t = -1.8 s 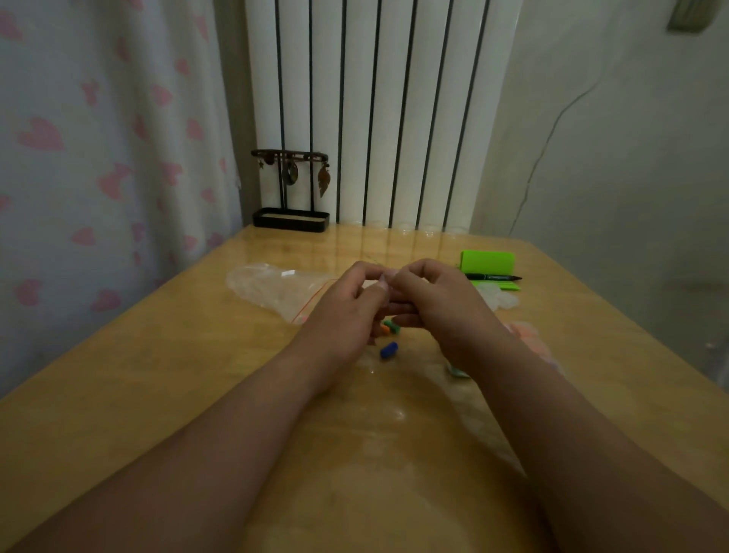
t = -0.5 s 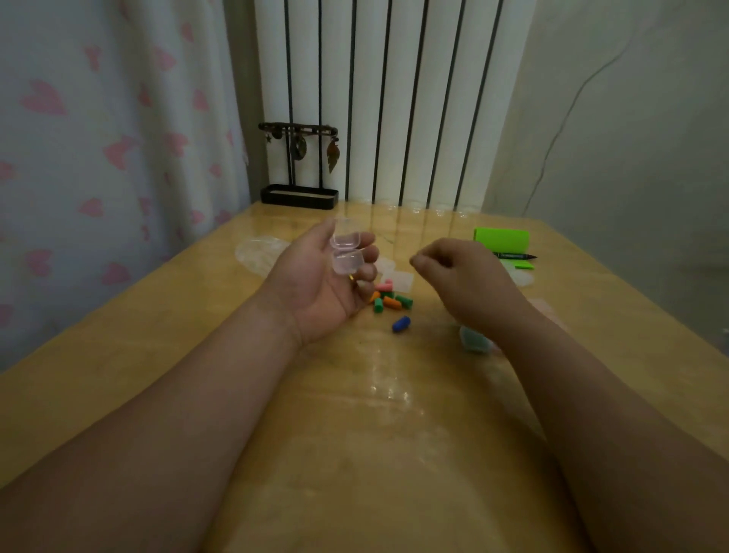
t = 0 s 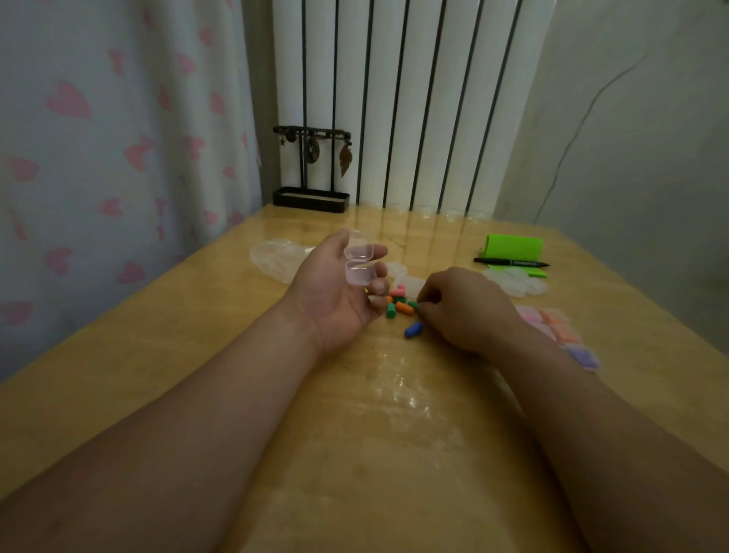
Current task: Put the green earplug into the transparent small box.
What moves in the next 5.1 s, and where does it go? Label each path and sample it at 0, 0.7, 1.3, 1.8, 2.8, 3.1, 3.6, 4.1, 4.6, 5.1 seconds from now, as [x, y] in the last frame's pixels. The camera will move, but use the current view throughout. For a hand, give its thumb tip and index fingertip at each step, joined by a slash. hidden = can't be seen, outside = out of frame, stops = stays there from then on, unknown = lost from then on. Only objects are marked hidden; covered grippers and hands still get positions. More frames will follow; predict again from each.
small transparent box: [359, 265] [380, 282] [347, 256] [361, 265] [383, 281] [388, 286] [378, 284] [391, 286] [390, 291] [398, 287]
green earplug: [412, 304] [382, 290] [348, 269] [361, 278] [383, 294] [387, 298] [377, 289] [391, 289] [390, 292] [398, 289]
green earplug: [391, 310] [391, 310] [391, 310] [392, 295] [383, 286] [387, 289] [377, 283] [391, 285] [390, 290] [398, 286]
left hand: [354, 238]/[388, 255] [367, 247]/[407, 265] [338, 229]/[376, 241] [347, 235]/[388, 254] [369, 249]/[409, 270] [373, 249]/[418, 276] [361, 243]/[408, 270] [399, 277]/[413, 270] [399, 281]/[422, 274] [399, 275]/[422, 274]
right hand: [423, 302]/[420, 301] [389, 287]/[388, 283] [397, 295]/[398, 293] [397, 295]/[405, 299] [417, 246]/[411, 247] [421, 245]/[400, 241] [381, 288]/[384, 273] [386, 296]/[394, 259] [387, 296]/[387, 262] [392, 293]/[393, 271]

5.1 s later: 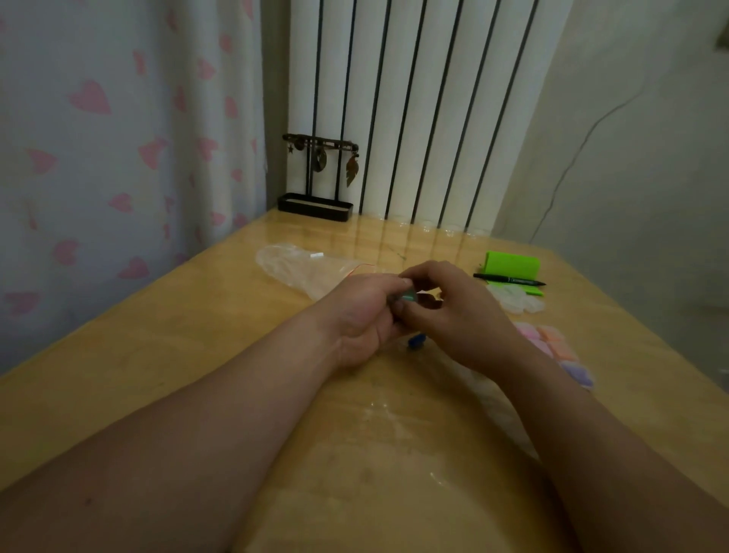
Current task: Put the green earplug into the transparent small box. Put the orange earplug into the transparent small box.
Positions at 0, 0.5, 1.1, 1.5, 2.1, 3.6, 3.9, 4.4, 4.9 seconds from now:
small transparent box: [404, 298] [520, 312] [595, 400] [589, 397] stops
green earplug: [404, 299] [518, 314] [591, 401] [587, 401] [587, 401] hidden hidden hidden hidden
green earplug: [404, 296] [518, 308] [590, 394] [584, 394] [584, 394] hidden hidden hidden hidden
left hand: [406, 286]/[427, 286] [404, 273]/[423, 285] [409, 269]/[423, 280] [381, 246]/[404, 257] [396, 240]/[415, 250] [445, 284]/[446, 275] [443, 284]/[446, 276] [430, 281]/[436, 276] [441, 304]/[450, 287]
right hand: [398, 303]/[399, 282] [508, 324]/[512, 296] [582, 406]/[582, 377] [549, 338]/[549, 318] [505, 305]/[511, 303] [446, 271]/[444, 279] [443, 273]/[444, 279] [457, 270]/[451, 272] [463, 265]/[457, 265]

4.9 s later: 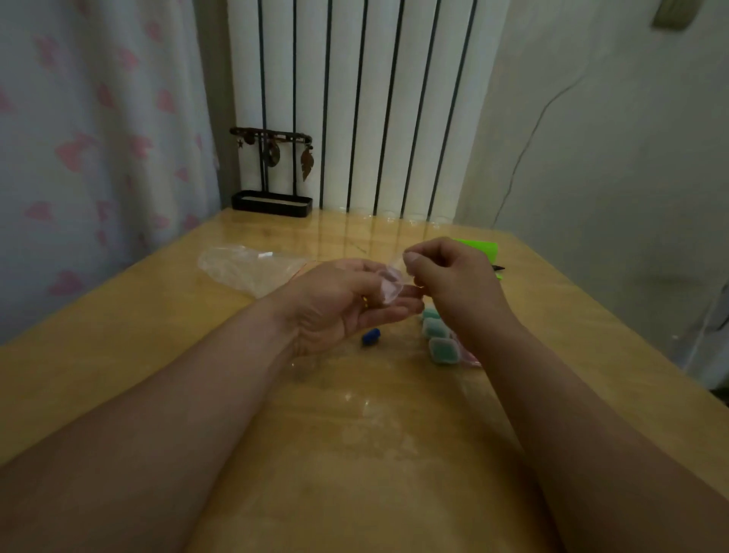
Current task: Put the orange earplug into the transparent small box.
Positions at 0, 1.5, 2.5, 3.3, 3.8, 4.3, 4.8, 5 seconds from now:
small transparent box: [393, 284] [332, 285] [284, 258] [306, 268] [338, 287] [334, 291] [344, 291] [343, 293]
orange earplug: hidden [328, 273] [283, 278] [301, 284] [337, 301] [335, 302] [342, 306] [341, 306]
orange earplug: [337, 309] [337, 309] [337, 309] [344, 288] [359, 255] [331, 292] [340, 298] [340, 299]
left hand: [390, 298]/[401, 280] [318, 252]/[355, 267] [275, 237]/[305, 251] [294, 240]/[328, 258] [324, 258]/[361, 279] [326, 263]/[366, 279] [324, 261]/[365, 285] [325, 258]/[368, 285]
right hand: [413, 256]/[407, 256] [338, 274]/[337, 269] [358, 290]/[349, 286] [350, 286]/[341, 279] [364, 259]/[364, 247] [335, 286]/[329, 276] [367, 251]/[365, 239] [360, 254]/[346, 260]

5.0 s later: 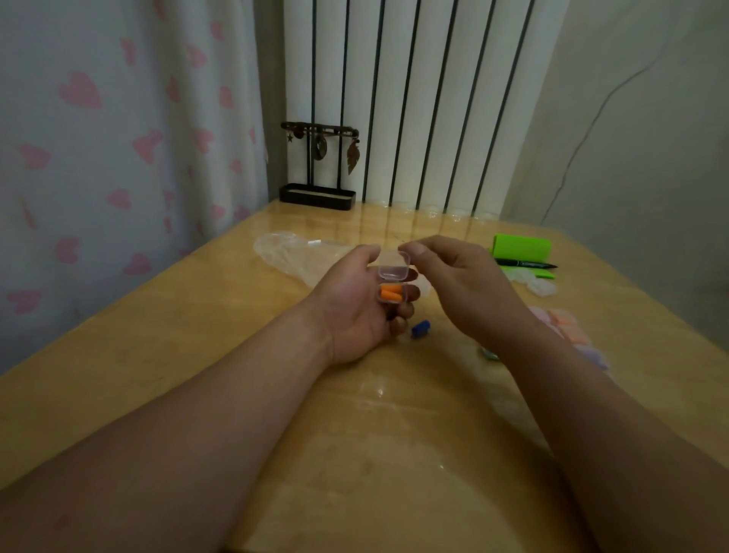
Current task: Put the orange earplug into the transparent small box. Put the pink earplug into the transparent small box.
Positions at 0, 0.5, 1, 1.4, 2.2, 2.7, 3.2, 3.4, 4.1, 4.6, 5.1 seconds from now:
small transparent box: [392, 284] [395, 285] [399, 286] [411, 286] [576, 384] stops
small transparent box: hidden hidden hidden hidden hidden hidden hidden [521, 247] [422, 253] [405, 255] [404, 267]
orange earplug: [391, 296] hidden hidden hidden [567, 380] [570, 389] [570, 389] [570, 389] hidden hidden hidden
orange earplug: [391, 290] hidden hidden hidden [567, 375] [567, 382] [567, 382] [567, 382] hidden hidden hidden
left hand: [379, 248]/[419, 276] [403, 269]/[419, 273] [404, 281]/[416, 275] [411, 268]/[427, 280] [422, 247]/[438, 261] [387, 226]/[427, 246] [363, 207]/[409, 234] [385, 215]/[415, 235] [419, 250]/[433, 240] [406, 252]/[407, 258] [376, 235]/[390, 244]
right hand: [416, 245]/[400, 250] [395, 280]/[404, 248] [392, 295]/[396, 248] [406, 285]/[404, 268] [566, 386]/[554, 362] [562, 297]/[560, 282] [533, 291]/[536, 283] [501, 246]/[515, 245] [426, 248]/[426, 251] [405, 258]/[402, 263] [423, 259]/[414, 258]

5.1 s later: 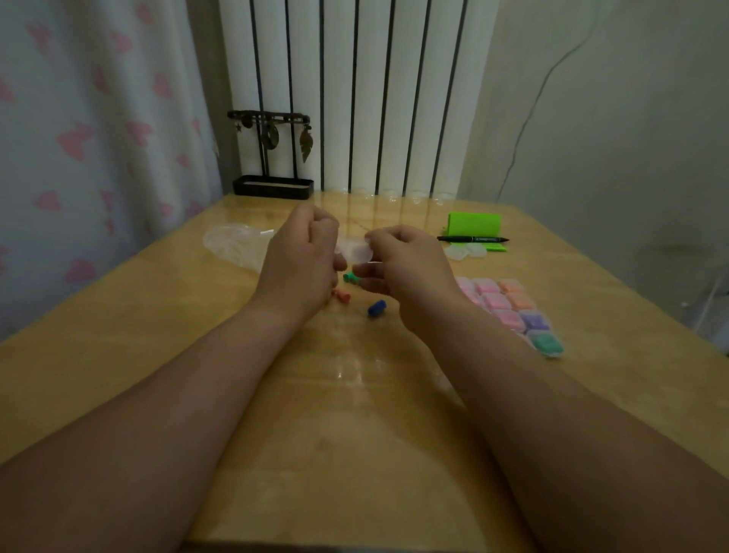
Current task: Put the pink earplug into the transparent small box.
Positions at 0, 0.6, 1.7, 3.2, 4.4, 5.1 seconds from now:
small transparent box: [354, 250] [354, 264] [277, 220] [319, 251] [281, 226] [320, 247]
pink earplug: [343, 298] [343, 298] [343, 298] [313, 261] [284, 244] [320, 263]
pink earplug: hidden hidden [329, 285] hidden hidden [326, 232]
left hand: [322, 219]/[338, 228] [358, 235]/[388, 263] [264, 197]/[300, 205] [307, 218]/[351, 237] [273, 202]/[309, 220] [305, 219]/[353, 238]
right hand: [373, 240]/[365, 240] [374, 233]/[366, 228] [347, 269]/[351, 265] [314, 255]/[318, 251] [333, 280]/[330, 265] [332, 230]/[337, 229]

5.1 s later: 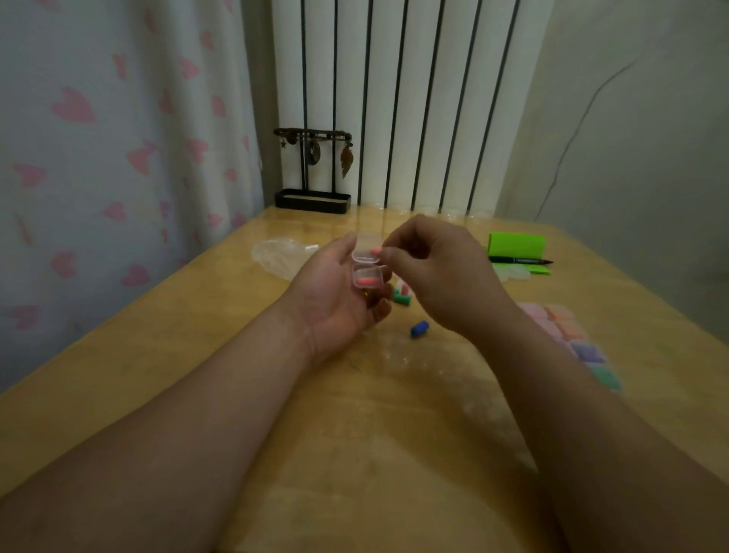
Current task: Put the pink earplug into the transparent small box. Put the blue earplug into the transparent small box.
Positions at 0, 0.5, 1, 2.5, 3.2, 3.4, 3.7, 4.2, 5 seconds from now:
small transparent box: [367, 266] [367, 271] [368, 270] [386, 280] [404, 287] [451, 279] [532, 326] [531, 366] hidden
pink earplug: [367, 282] [365, 283] [366, 283] hidden hidden [450, 282] [532, 329] [532, 371] hidden
pink earplug: [376, 252] [365, 274] [366, 275] hidden hidden [451, 276] [532, 323] [531, 362] hidden
left hand: [354, 238]/[399, 257] [360, 241]/[405, 261] [354, 239]/[401, 258] [384, 272]/[398, 279] [399, 267]/[405, 259] [403, 250]/[396, 238] [378, 237]/[386, 243] [362, 231]/[372, 238] [301, 209]/[316, 243]
right hand: [382, 251]/[387, 250] [370, 268]/[371, 265] [381, 250]/[379, 254] [369, 289]/[370, 238] [381, 292]/[381, 267] [440, 286]/[447, 259] [521, 335]/[518, 309] [522, 375]/[513, 343] [399, 256]/[402, 243]

